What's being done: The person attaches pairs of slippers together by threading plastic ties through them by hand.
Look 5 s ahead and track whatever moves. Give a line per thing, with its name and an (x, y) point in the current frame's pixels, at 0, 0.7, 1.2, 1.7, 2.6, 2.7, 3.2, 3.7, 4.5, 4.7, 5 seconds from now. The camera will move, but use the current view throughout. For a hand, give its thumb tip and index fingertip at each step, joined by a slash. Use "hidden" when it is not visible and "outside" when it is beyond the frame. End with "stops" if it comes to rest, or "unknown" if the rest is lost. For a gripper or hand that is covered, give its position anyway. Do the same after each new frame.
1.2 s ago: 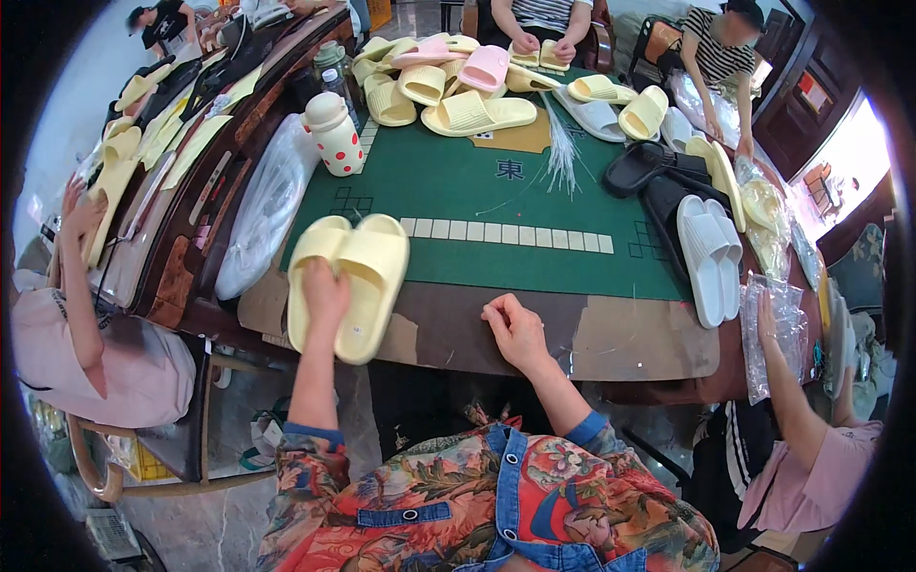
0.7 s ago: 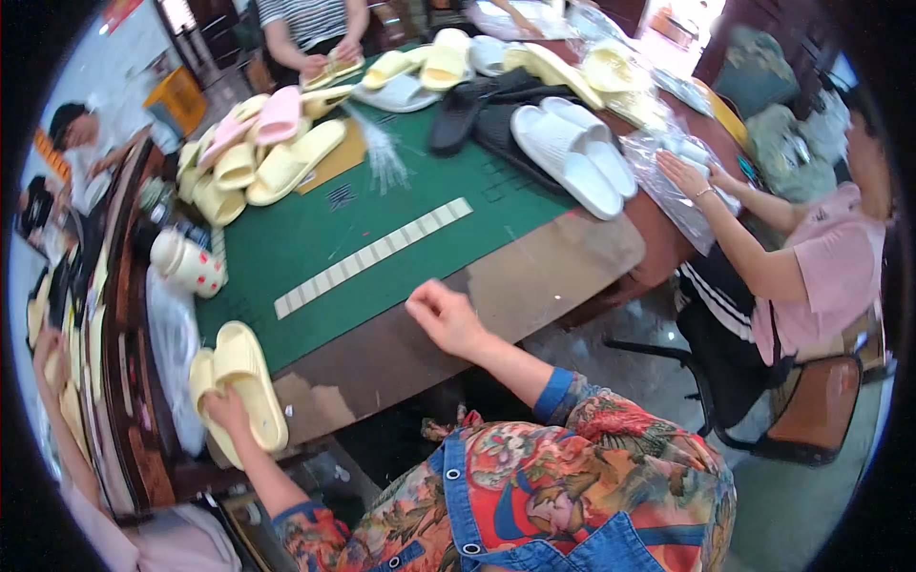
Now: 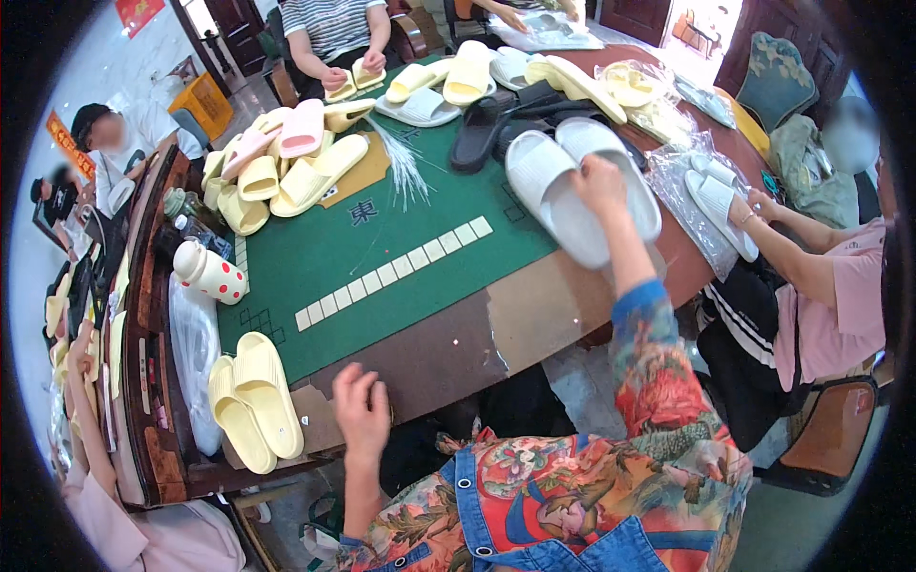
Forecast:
pair of light grey slippers: (580, 186) (398, 346) (391, 341) (397, 349) (229, 388) (239, 388) (232, 383) (227, 399) stops
pair of light grey slippers: (720, 204) (720, 204) (720, 204) (720, 204) (720, 204) (720, 204) (585, 176) (528, 206) (355, 387) (368, 380) (376, 371)
left hand: (379, 385)/(371, 378) (352, 365)/(315, 346) (385, 330)/(384, 341) (400, 343)/(387, 338) (219, 375)/(205, 382) (225, 376)/(206, 387) (207, 407)/(192, 408) (407, 374)/(392, 359) (376, 336)/(362, 313) (377, 315)/(372, 305) (381, 302)/(370, 295)
right hand: (576, 173)/(585, 170) (379, 369)/(382, 350) (380, 331)/(393, 337) (390, 292)/(386, 287) (436, 287)/(429, 291) (434, 291)/(428, 294) (593, 194)/(613, 181) (549, 188)/(557, 177) (396, 349)/(388, 337) (397, 312)/(399, 312) (403, 329)/(405, 325)

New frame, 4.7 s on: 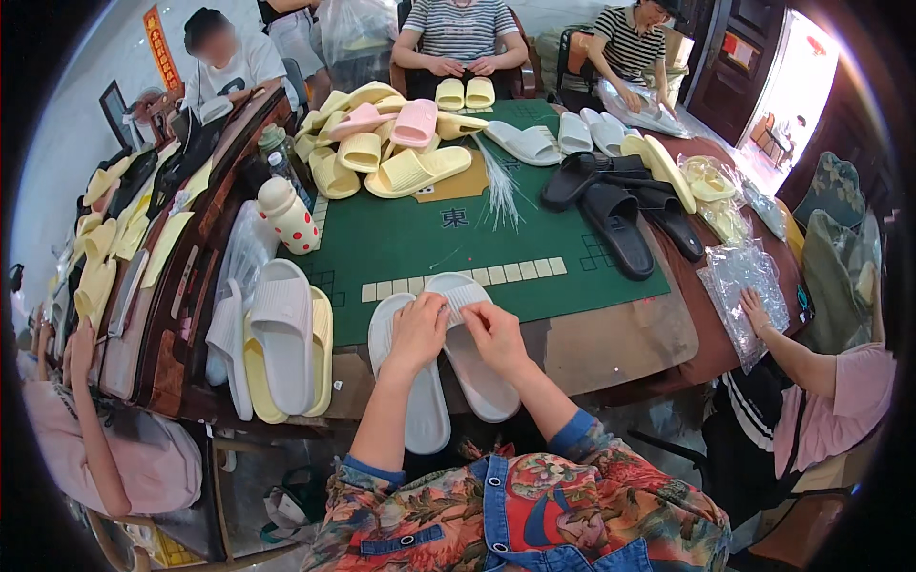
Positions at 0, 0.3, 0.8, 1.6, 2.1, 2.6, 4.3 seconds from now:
pair of light grey slippers: (441, 357) (439, 355) (445, 359) (444, 378) stops
thin clear plastic tie: hidden hidden (438, 301) (429, 337) (439, 372) (392, 304) (404, 304)
left hand: (447, 309)/(442, 300) (450, 300)/(439, 290) (437, 296)/(438, 299) (382, 285)/(387, 285) (389, 319)/(388, 312) (368, 305)/(370, 307) (395, 301)/(384, 293)
right hand: (470, 310)/(470, 312) (464, 329)/(465, 327) (452, 317)/(448, 314) (470, 359)/(476, 363) (426, 286)/(430, 283) (421, 316)/(420, 313) (421, 297)/(421, 293)

